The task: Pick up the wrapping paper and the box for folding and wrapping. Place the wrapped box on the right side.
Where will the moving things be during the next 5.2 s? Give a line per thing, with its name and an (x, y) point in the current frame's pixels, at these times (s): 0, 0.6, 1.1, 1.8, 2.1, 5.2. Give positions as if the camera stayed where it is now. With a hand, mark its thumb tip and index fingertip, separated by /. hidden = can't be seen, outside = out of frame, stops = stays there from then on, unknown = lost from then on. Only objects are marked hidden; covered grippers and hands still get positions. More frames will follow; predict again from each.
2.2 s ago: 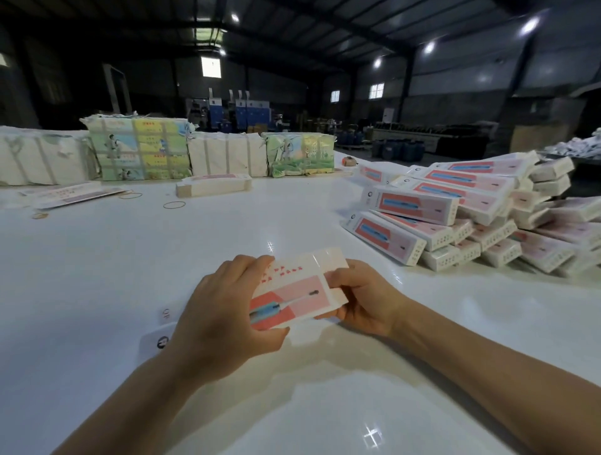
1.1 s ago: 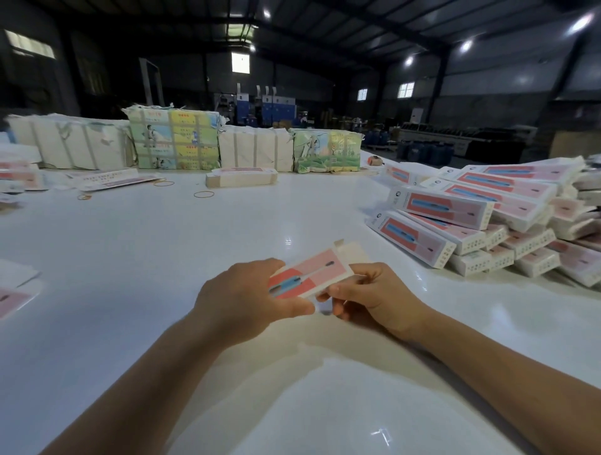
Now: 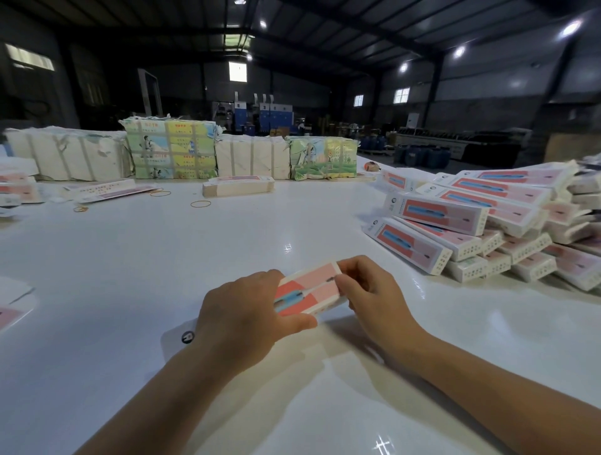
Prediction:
pink and white toothbrush box: (9, 310) (9, 310) (9, 310) (9, 310) (9, 310) outside
left hand: (317, 322)/(288, 287) (315, 305)/(281, 283) (323, 315)/(291, 276) (314, 316)/(288, 266) (319, 316)/(285, 279) outside
right hand: (338, 273)/(328, 275) (332, 263)/(352, 231) (335, 268)/(320, 270) (344, 269)/(321, 267) (347, 267)/(320, 273) unknown

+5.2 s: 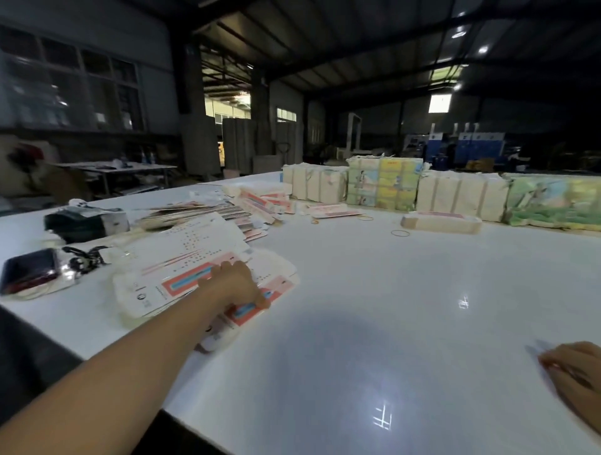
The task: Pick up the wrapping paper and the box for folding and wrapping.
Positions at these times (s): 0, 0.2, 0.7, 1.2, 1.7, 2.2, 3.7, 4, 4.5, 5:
pink and white toothbrush box: (244, 302) (251, 298) (477, 312) (488, 325) (498, 337) (486, 323) (497, 339) (489, 333) stops
left hand: (269, 304)/(238, 271) (269, 302)/(245, 259) (527, 353)/(478, 284) (527, 361)/(488, 287) (531, 376)/(504, 299) (522, 347)/(485, 317) (571, 370)/(515, 328) (541, 356)/(500, 307) (543, 352)/(513, 295) (554, 359)/(515, 301)

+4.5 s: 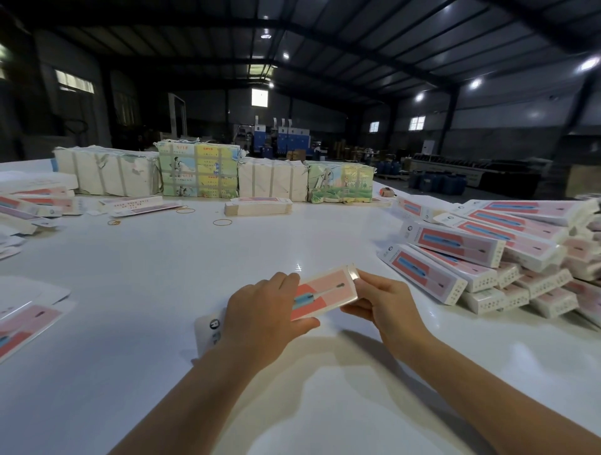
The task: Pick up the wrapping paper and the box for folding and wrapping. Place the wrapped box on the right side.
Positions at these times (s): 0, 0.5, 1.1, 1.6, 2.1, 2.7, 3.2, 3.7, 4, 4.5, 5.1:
pink and white toothbrush box: (282, 308) (280, 312) (276, 317) (524, 131) (566, 193) stops
pink and white toothbrush box: (21, 321) (21, 321) (21, 321) (21, 321) (21, 321) (21, 321) outside (167, 284) (296, 323) (278, 308) (292, 307)
left hand: (323, 310)/(302, 267) (330, 314)/(303, 272) (321, 329)/(297, 288) unknown
right hand: (349, 280)/(332, 272) (350, 282)/(335, 284) (330, 327)/(316, 272) (533, 162)/(548, 156) (490, 174)/(495, 159) (340, 330)/(331, 326) (338, 329)/(335, 327) (332, 318)/(323, 318) (344, 317)/(331, 313) (331, 302)/(326, 271) (334, 311)/(332, 311)

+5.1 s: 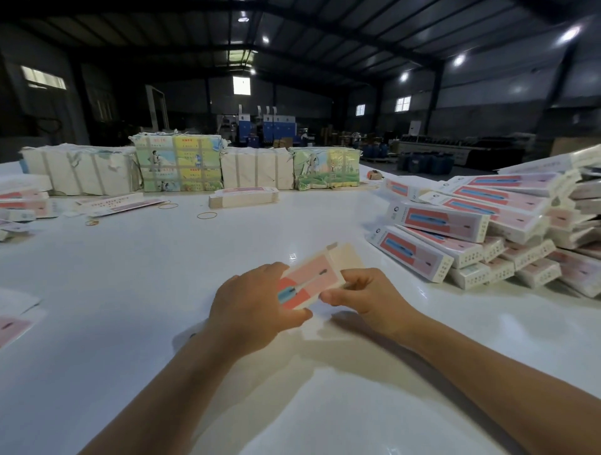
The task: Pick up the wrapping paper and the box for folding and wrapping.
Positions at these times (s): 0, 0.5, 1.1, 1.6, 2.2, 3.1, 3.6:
pink and white toothbrush box: (277, 296) (268, 289) (270, 303) (269, 310) (278, 307) (266, 305) (258, 306)
left hand: (313, 306)/(291, 273) (311, 294)/(276, 270) (326, 302)/(291, 268) (333, 298)/(297, 266) (335, 305)/(302, 284) (319, 298)/(296, 260) (319, 286)/(289, 255)
right hand: (321, 297)/(318, 296) (335, 267)/(328, 249) (335, 271)/(332, 260) (336, 266)/(333, 278) (336, 270)/(327, 266) (339, 268)/(319, 266) (321, 285)/(323, 240)

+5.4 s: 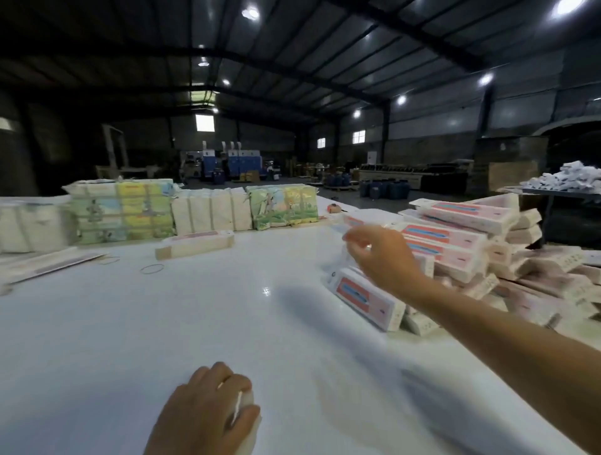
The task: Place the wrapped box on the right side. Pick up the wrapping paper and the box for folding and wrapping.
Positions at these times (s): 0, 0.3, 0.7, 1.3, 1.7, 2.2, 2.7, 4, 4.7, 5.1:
pink and white toothbrush box: outside outside outside outside (197, 399) (170, 406) (171, 442) (181, 419) (198, 423) (193, 419)

